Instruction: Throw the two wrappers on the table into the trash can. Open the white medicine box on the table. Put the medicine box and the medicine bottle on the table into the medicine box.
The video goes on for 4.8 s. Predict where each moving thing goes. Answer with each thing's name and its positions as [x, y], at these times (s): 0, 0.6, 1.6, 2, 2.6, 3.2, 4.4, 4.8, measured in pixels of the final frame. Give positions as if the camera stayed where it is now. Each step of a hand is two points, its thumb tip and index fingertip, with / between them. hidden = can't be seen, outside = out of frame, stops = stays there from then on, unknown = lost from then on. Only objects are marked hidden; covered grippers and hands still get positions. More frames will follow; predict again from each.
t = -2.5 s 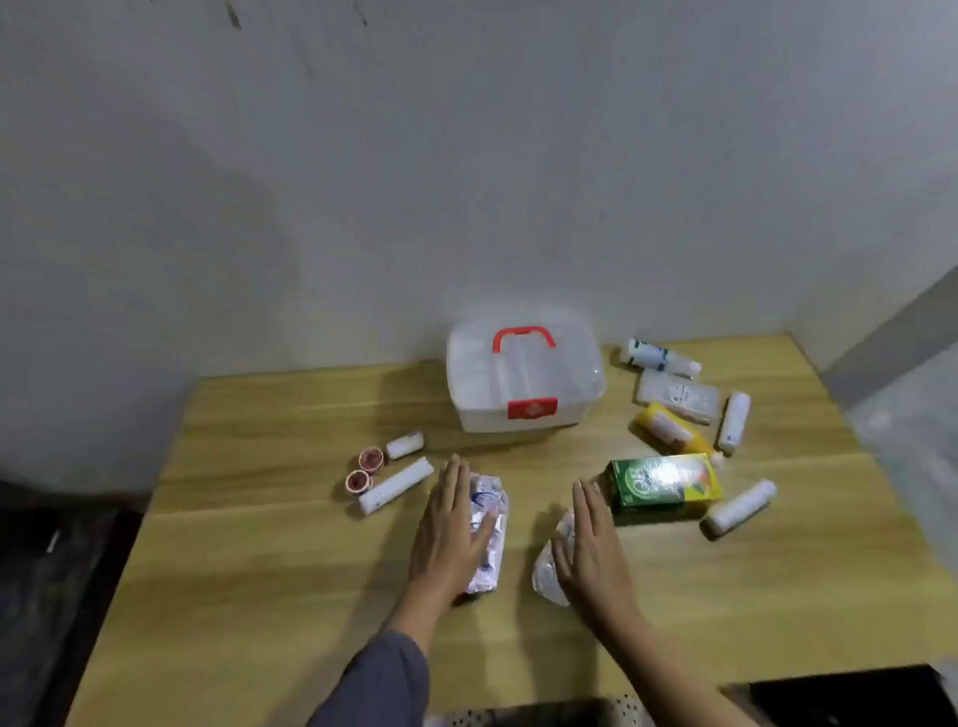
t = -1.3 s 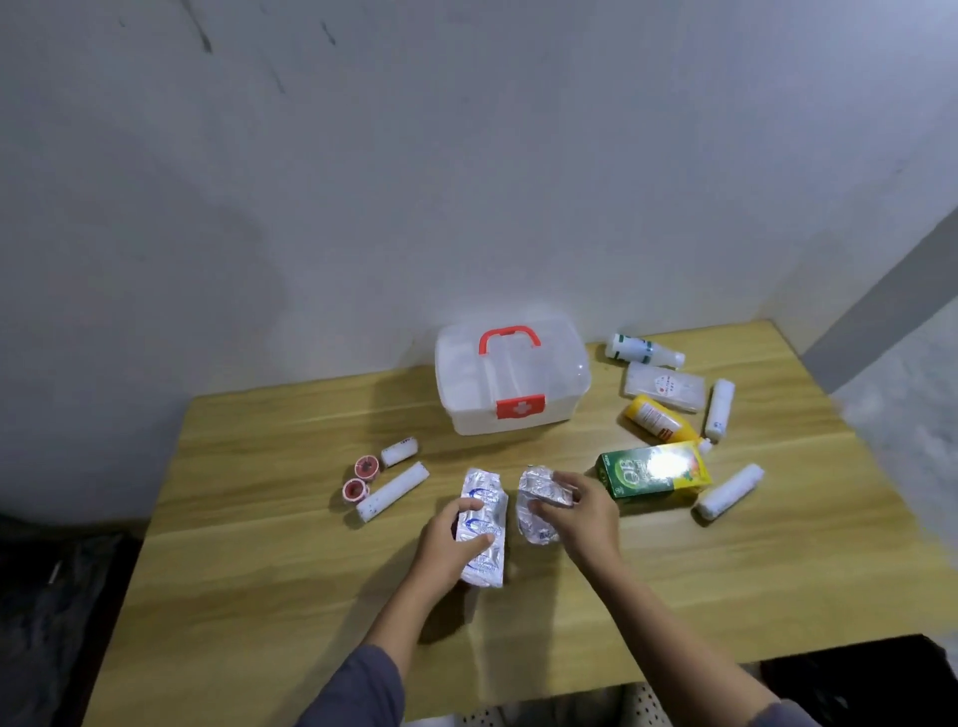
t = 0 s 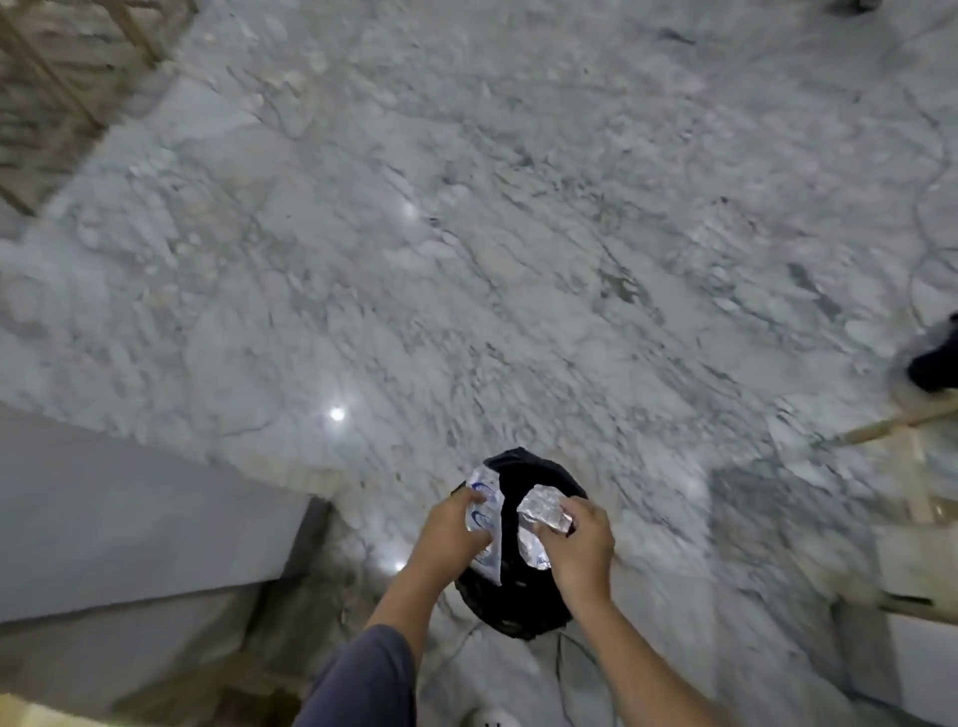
left hand: [485, 534]/[483, 502] [460, 524]/[419, 467] unknown
right hand: [536, 531]/[555, 509] [525, 523]/[550, 478] unknown

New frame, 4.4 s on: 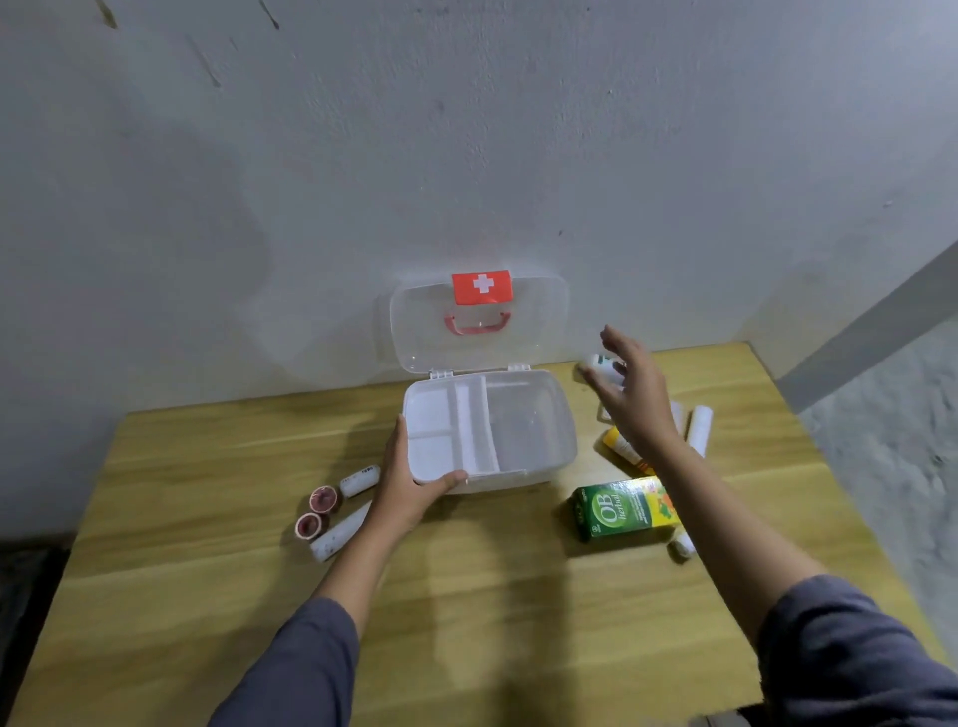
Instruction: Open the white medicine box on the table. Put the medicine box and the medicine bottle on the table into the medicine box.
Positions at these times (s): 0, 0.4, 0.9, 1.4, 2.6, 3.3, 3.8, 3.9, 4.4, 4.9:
green and yellow medicine carton: [626, 508] [627, 503] [634, 428] [521, 405] [504, 425] [498, 422] [503, 429] stops
clear flat plastic case: [650, 410] [650, 410] [650, 410] [650, 410] [650, 410] [650, 410] [650, 410] [650, 410] [633, 406] [557, 399]
left hand: [472, 471]/[413, 406] [472, 473]/[418, 408] [469, 473]/[406, 408] [468, 473]/[409, 408] [464, 473]/[404, 413] [469, 472]/[403, 411] [466, 472]/[404, 414] stops
right hand: [579, 364]/[600, 326] [603, 535]/[600, 468] [613, 450]/[638, 403] [508, 428]/[514, 370] [524, 433]/[506, 409] [493, 424]/[509, 401] [544, 378]/[550, 357] [601, 382]/[604, 365] [631, 421]/[639, 391] [546, 424]/[551, 371]

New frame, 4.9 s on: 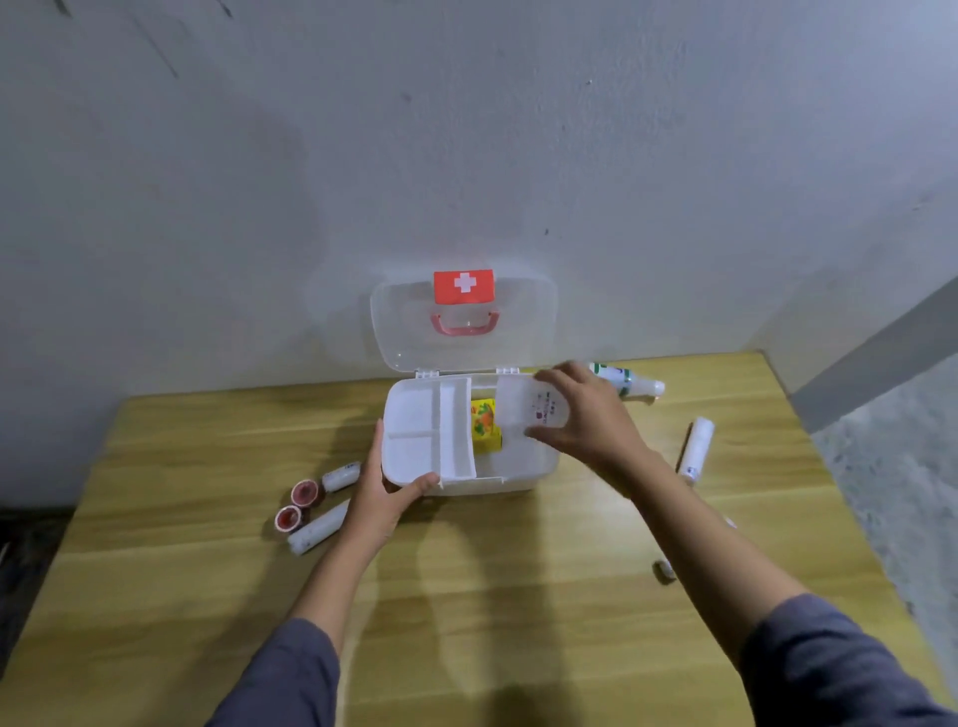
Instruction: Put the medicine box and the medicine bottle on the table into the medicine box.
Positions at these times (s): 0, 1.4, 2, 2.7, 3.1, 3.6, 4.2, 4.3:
clear flat plastic case: [536, 406] [492, 413] stops
yellow bottle with white cap: [618, 467] [618, 467] [618, 467] [588, 427] [503, 453] [482, 456] [490, 458] [490, 458]
right hand: [526, 430]/[536, 375] [486, 424]/[478, 418] [593, 438]/[601, 421] [574, 445]/[596, 414] [502, 465]/[515, 437] [483, 456]/[483, 439] [562, 409]/[569, 391] [588, 430]/[596, 402]

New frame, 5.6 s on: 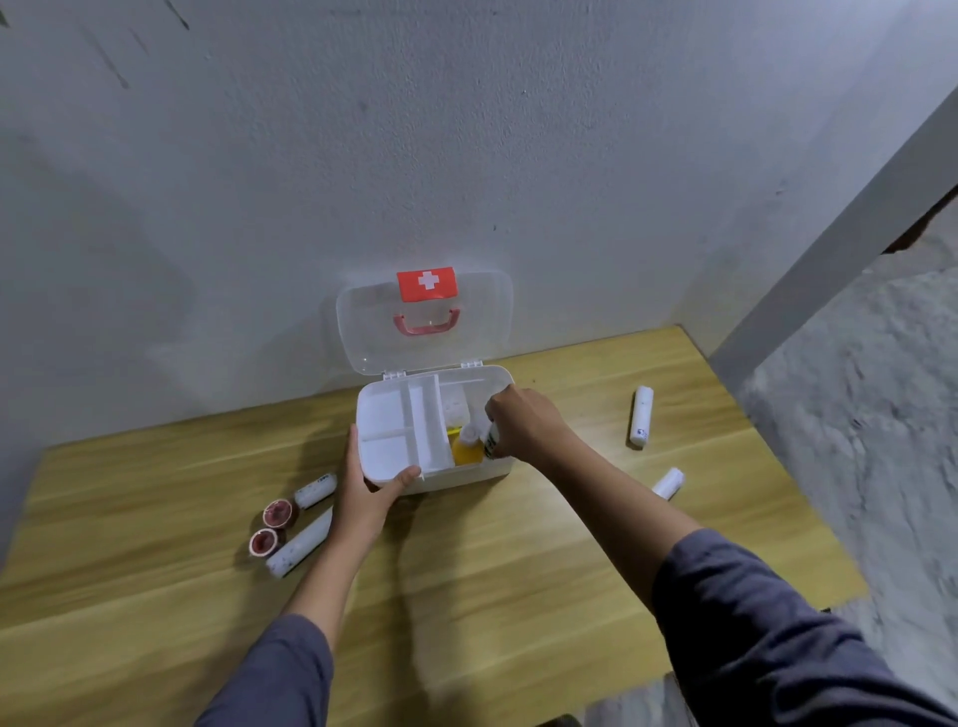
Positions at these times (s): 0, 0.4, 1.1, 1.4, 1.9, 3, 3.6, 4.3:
white wrapped bandage roll: [641, 417] [641, 417] [642, 409] [574, 393] [570, 361] hidden hidden hidden
white wrapped bandage roll: [666, 486] [666, 486] [665, 422] [634, 410] [572, 387] [498, 398] stops
red and white tape roll: [278, 514] [278, 514] [278, 514] [278, 514] [278, 514] [278, 514] [278, 509] [336, 409]
red and white tape roll: [263, 543] [263, 543] [263, 543] [263, 543] [263, 543] [263, 543] [271, 536] [323, 431]
left hand: [420, 466]/[359, 419] [419, 468]/[361, 420] [417, 468]/[360, 422] [412, 471]/[357, 425] [417, 471]/[360, 425] [419, 464]/[355, 422] [304, 517]/[271, 489] [352, 416]/[331, 384]
right hand: [497, 443]/[501, 427] [528, 420]/[526, 401] [641, 405]/[688, 414] [570, 402]/[587, 380] [553, 359]/[574, 345] [515, 388]/[511, 369] [515, 394]/[510, 377] [513, 393]/[507, 377]

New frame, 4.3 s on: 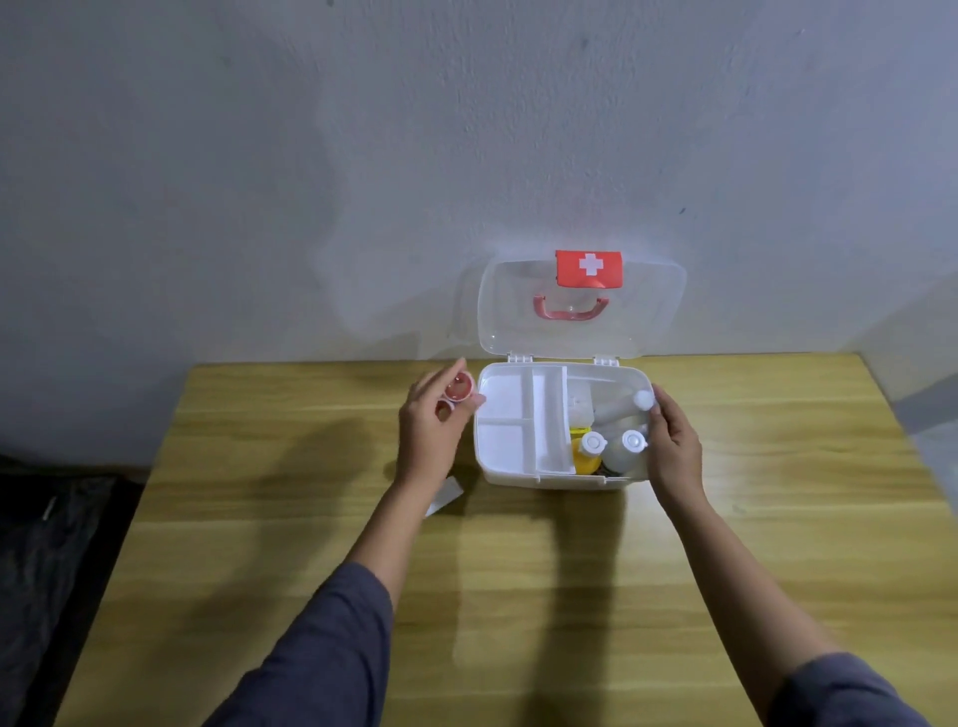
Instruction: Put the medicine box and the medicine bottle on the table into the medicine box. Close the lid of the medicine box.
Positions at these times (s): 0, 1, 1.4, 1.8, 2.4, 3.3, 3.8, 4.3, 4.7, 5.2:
red and white tape roll: [460, 387] [522, 382] stops
red and white tape roll: [445, 408] [498, 398] stops
long white gauze roll: [443, 495] [443, 495] [443, 495] [441, 487] [467, 421] [556, 404] [560, 406] [562, 419] stops
short white gauze roll: [418, 464] [418, 464] [418, 464] [433, 467] [451, 417] hidden hidden [530, 441] stops
left hand: [476, 398]/[459, 360] [500, 405]/[501, 391] [483, 428]/[483, 414] [449, 489]/[414, 444] [480, 432]/[446, 396] [542, 426]/[527, 381] [558, 439]/[550, 410] [533, 454]/[486, 406] [549, 474]/[498, 410] [545, 474]/[485, 420]
right hand: [653, 405]/[645, 384] [656, 405]/[645, 385] [655, 407]/[644, 385] [655, 407]/[644, 386] [656, 405]/[643, 383] [656, 405]/[642, 383] [656, 406]/[641, 383] [647, 313]/[649, 277] [596, 268]/[594, 249] [593, 463]/[585, 449]

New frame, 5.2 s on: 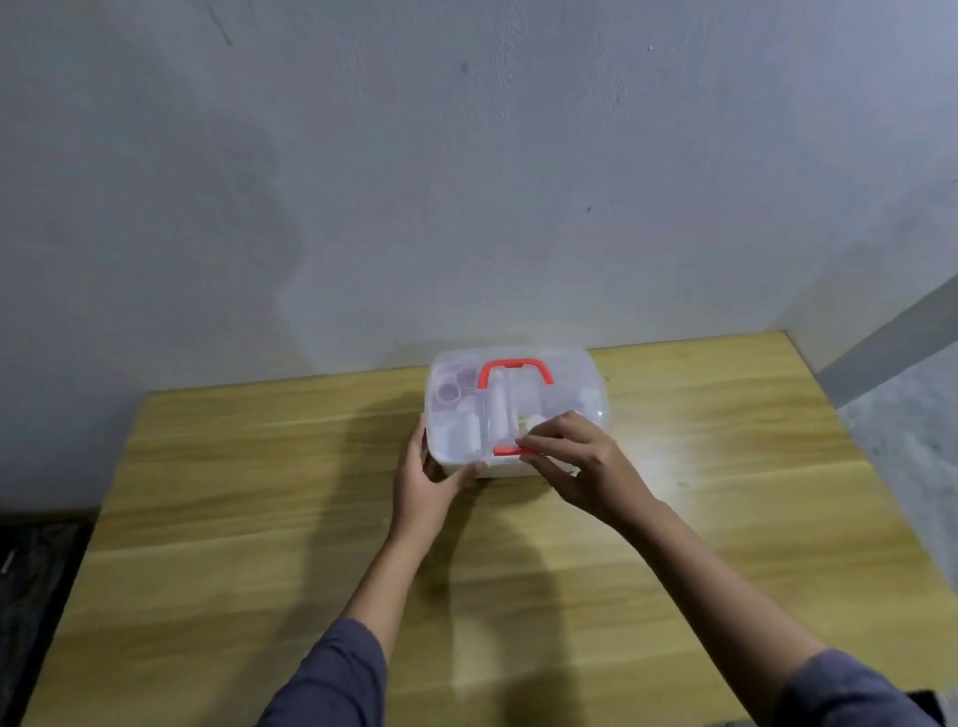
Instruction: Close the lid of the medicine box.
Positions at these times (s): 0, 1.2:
left hand: [488, 464]/[433, 420] [487, 448]/[424, 394]
right hand: [525, 447]/[520, 435] [563, 427]/[601, 386]

